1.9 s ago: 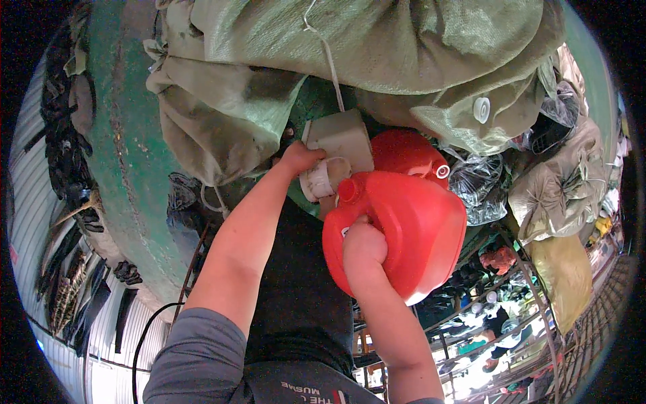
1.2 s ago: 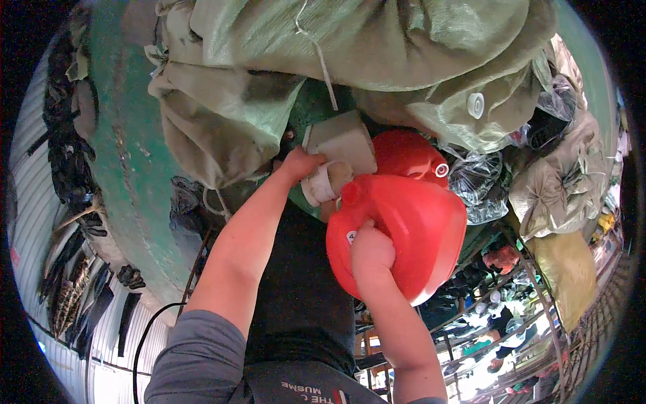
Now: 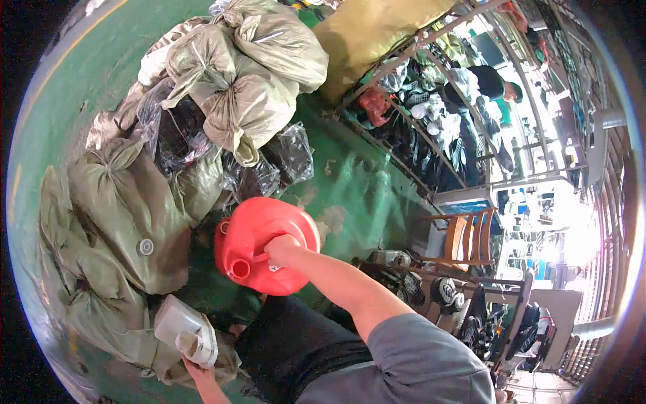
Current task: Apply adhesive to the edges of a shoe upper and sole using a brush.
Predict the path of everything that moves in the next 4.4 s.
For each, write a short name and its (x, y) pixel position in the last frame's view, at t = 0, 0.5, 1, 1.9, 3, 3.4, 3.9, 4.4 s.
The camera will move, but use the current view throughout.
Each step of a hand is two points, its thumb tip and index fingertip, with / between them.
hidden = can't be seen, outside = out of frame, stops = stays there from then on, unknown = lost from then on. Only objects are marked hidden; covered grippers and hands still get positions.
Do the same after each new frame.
red plastic jerrycan: (272, 245) (267, 240) (262, 241) (240, 250) stops
white plastic glue dispenser: (186, 331) (186, 343) (181, 369) (193, 370) (176, 372) (175, 378) (177, 389) (181, 389)
small white round cap: (145, 246) (145, 246) (145, 246) (145, 246) (240, 269) (240, 270) (239, 270) hidden
left hand: (182, 347)/(188, 335) (184, 363)/(189, 350) (187, 390)/(187, 376) (200, 390)/(201, 379) (180, 392)/(183, 379) (180, 397)/(181, 385) outside/(183, 395) outside/(186, 398)
right hand: (274, 262)/(275, 257) (271, 257)/(267, 243) (274, 245)/(269, 241) (217, 243)/(216, 234) (245, 279)/(239, 259) (244, 279)/(239, 262) (241, 281)/(237, 258) (216, 281)/(205, 264)

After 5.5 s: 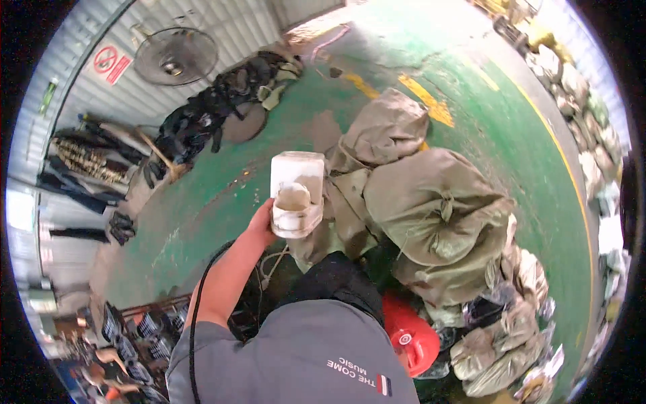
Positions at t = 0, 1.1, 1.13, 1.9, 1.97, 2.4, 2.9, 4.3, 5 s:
white plastic glue dispenser: (297, 193) (186, 199) (182, 200) (141, 246) (140, 250) (141, 279) (128, 319) outside outside
left hand: (278, 197)/(294, 196) (181, 214)/(190, 209) (177, 214)/(186, 209) (144, 253)/(147, 248) (143, 256)/(146, 251) (143, 280)/(143, 277) (130, 324)/(129, 323) outside outside
right hand: (392, 348)/(394, 348) (302, 160)/(305, 158) (285, 156)/(288, 153) (62, 160)/(60, 167) (59, 169)/(56, 176) (47, 231)/(47, 238) (41, 290)/(39, 293) (150, 399)/(153, 402) outside

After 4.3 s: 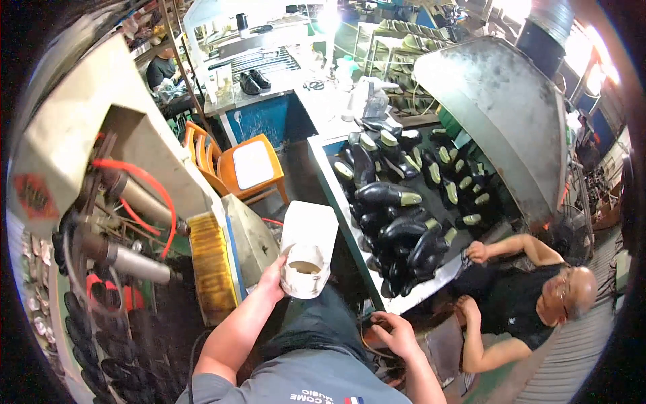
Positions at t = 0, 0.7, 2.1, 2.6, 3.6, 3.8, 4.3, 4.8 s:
white plastic glue dispenser: (308, 248) (302, 131) (314, 87) (323, 80) (330, 88) (330, 89) stops
left hand: (283, 254)/(298, 253) (288, 136)/(300, 137) (301, 89)/(308, 93) (312, 91)/(315, 95) (321, 99)/(325, 104) (322, 98)/(325, 104) (321, 102)/(317, 109) (320, 107)/(317, 113)
right hand: (375, 328)/(376, 315) (384, 221)/(384, 215) (327, 83)/(332, 79) (323, 79)/(333, 69) (331, 83)/(337, 77) (332, 84)/(338, 79) (328, 86)/(334, 80) (325, 90)/(330, 83)

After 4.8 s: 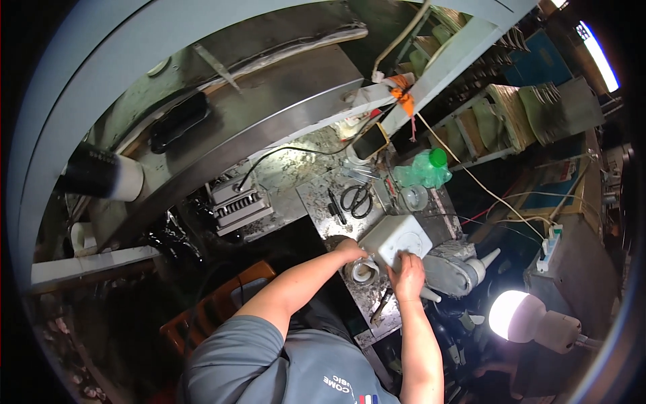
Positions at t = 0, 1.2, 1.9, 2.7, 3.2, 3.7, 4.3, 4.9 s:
right hand: (390, 269)/(401, 255) outside (361, 370)/(365, 364) (323, 349)/(321, 350) (306, 319)/(309, 324) (316, 310)/(320, 312) (324, 302)/(326, 309) (323, 298)/(326, 303)

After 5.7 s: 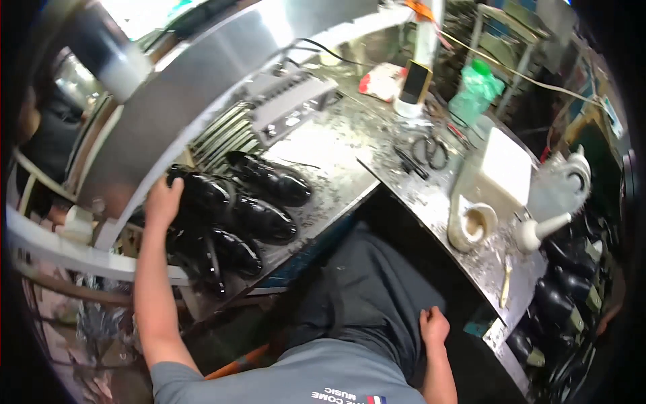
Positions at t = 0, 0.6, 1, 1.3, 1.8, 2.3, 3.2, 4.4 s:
glossy black lace-up shoe: (201, 191) (253, 229) (367, 259) (371, 255) (371, 271) (373, 279) (369, 270) (378, 286)
left hand: (176, 183)/(164, 171) (227, 214)/(213, 203) (303, 246)/(305, 241) (312, 263)/(323, 262) (316, 221)/(315, 244) (344, 219)/(334, 212) (337, 227)/(331, 202) (319, 84)/(297, 62)
right hand: (422, 312)/(427, 316) (409, 313)/(416, 306) (351, 312)/(362, 271) (366, 305)/(379, 265) (401, 291)/(372, 275) (409, 289)/(378, 286) (407, 283)/(382, 282) (408, 297)/(377, 294)

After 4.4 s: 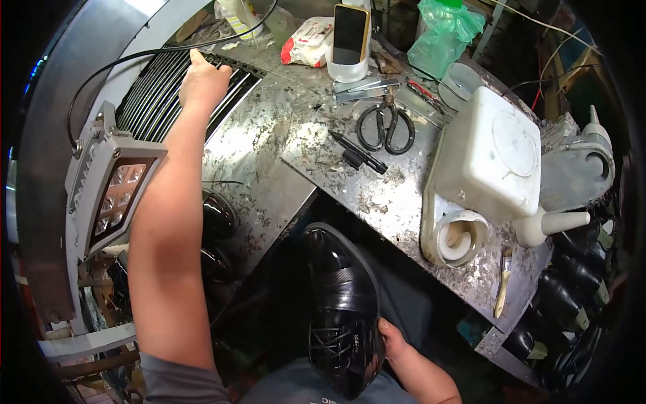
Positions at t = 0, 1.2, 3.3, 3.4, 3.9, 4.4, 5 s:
glossy black lace-up shoe: (342, 309) (310, 353) (289, 357) (287, 357) (322, 334) (314, 326) (306, 330)
left hand: (222, 67)/(190, 49) (250, 260)/(284, 280) (226, 273)/(260, 285) (225, 274)/(260, 283) (272, 307)/(304, 278) (291, 310)/(319, 297) (272, 310)/(313, 302)
right hand: (379, 320)/(344, 316) (362, 365)/(346, 323) (312, 375)/(303, 329) (310, 375)/(299, 330) unknown

